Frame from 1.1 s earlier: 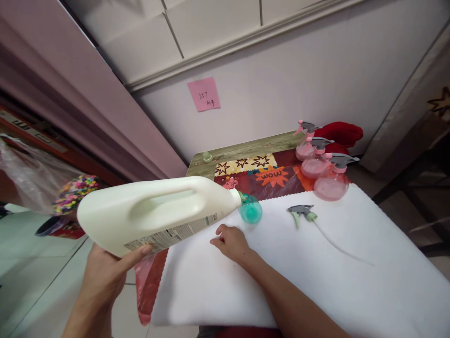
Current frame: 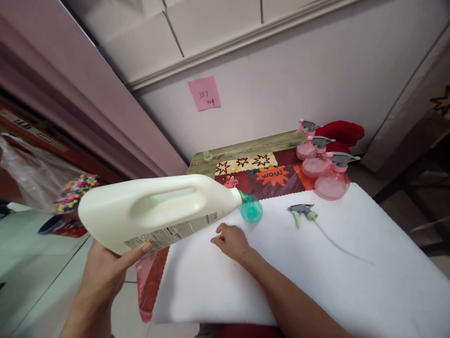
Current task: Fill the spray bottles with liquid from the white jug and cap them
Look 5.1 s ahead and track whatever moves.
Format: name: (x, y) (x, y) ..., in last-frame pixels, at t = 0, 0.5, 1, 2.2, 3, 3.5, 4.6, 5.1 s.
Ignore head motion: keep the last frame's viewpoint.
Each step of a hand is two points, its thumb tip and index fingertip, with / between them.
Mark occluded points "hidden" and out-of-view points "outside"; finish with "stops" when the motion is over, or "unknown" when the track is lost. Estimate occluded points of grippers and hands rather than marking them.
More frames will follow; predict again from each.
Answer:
right hand: (214, 240)/(217, 234) (214, 240)/(216, 234) (214, 239)/(217, 233) (214, 239)/(217, 233) (214, 239)/(217, 233) (214, 239)/(217, 233) (213, 239)/(216, 233) (215, 226)/(216, 223)

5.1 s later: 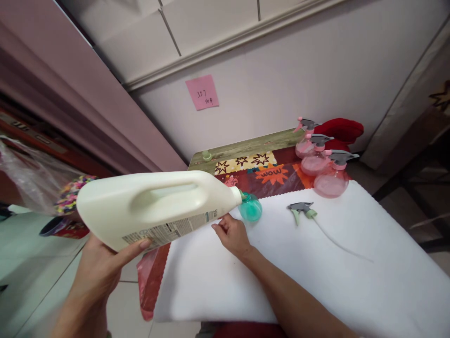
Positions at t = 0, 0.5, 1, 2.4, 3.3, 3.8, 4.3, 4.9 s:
white plastic jug: (157, 207) (157, 207) (157, 206) (156, 204) (156, 202) (155, 201) (154, 199) (154, 197)
right hand: (214, 225)/(216, 222) (214, 226)/(215, 223) (214, 226)/(215, 224) (220, 219)/(223, 213) (219, 223)/(225, 207) stops

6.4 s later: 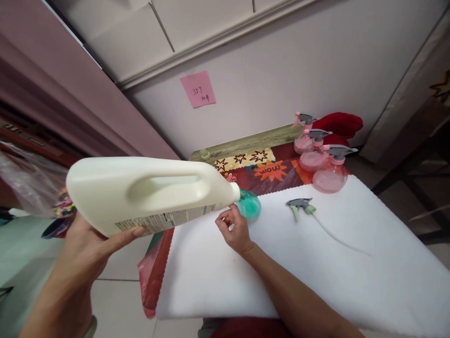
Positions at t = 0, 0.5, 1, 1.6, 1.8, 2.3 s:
right hand: (217, 221)/(223, 205) (217, 222)/(222, 205) (217, 222)/(222, 205) (214, 223)/(217, 210) (207, 232)/(208, 220) (207, 242)/(209, 230)

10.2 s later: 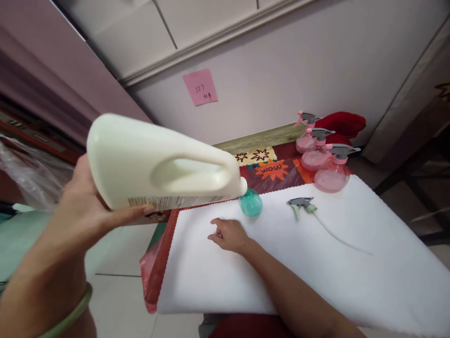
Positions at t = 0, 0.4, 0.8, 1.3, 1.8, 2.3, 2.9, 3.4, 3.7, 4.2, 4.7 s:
white plastic jug: hidden hidden (201, 219) (192, 224) (191, 223) (168, 214) (173, 210) stops
green translucent spray bottle: (251, 203) (251, 203) (251, 203) (251, 203) (251, 203) (251, 203) (251, 203) (248, 201) (241, 223) (241, 231) (242, 230)
gray and green spray head with tube: (303, 205) (303, 205) (303, 205) (303, 205) (303, 206) (307, 203) (309, 201) (419, 193) (445, 186) (331, 158) (282, 180)
right hand: (210, 237)/(211, 224) (210, 227)/(210, 211) (193, 239)/(209, 206) (188, 247)/(197, 203) (298, 213)/(302, 206) (311, 213)/(319, 210) (312, 208)/(316, 207) (410, 211)/(363, 203) (446, 192)/(375, 186) (295, 171)/(286, 167) (255, 194)/(250, 191)

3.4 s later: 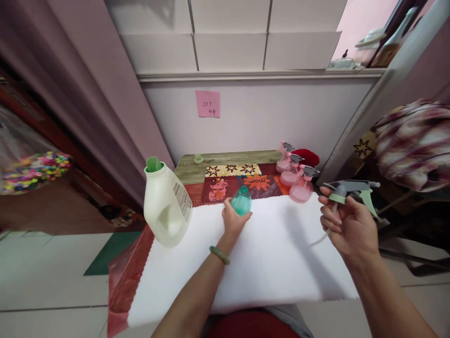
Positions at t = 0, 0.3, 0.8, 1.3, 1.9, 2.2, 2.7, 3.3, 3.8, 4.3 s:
green translucent spray bottle: (241, 202) (237, 217) (236, 225) (237, 225) (236, 226) (240, 228) (243, 231) (244, 232) (242, 234) (242, 236)
gray and green spray head with tube: (349, 190) (357, 179) (312, 161) (280, 176) (256, 192) (259, 193) (263, 199) (262, 200) (262, 202) (262, 205)
left hand: (252, 214)/(234, 201) (236, 227)/(235, 213) (222, 223)/(236, 220) (221, 219)/(238, 221) (221, 218)/(246, 228) (224, 222)/(248, 235) (231, 228)/(246, 229) (232, 230)/(245, 231) (229, 228)/(247, 233) (225, 227)/(249, 240)
right hand: (346, 194)/(325, 192) (356, 175)/(332, 173) (299, 159)/(290, 161) (268, 178)/(261, 179) (251, 197)/(244, 195) (252, 199)/(247, 195) (257, 204)/(256, 200) (255, 205)/(253, 202) (254, 208)/(251, 202) (256, 210)/(251, 206)

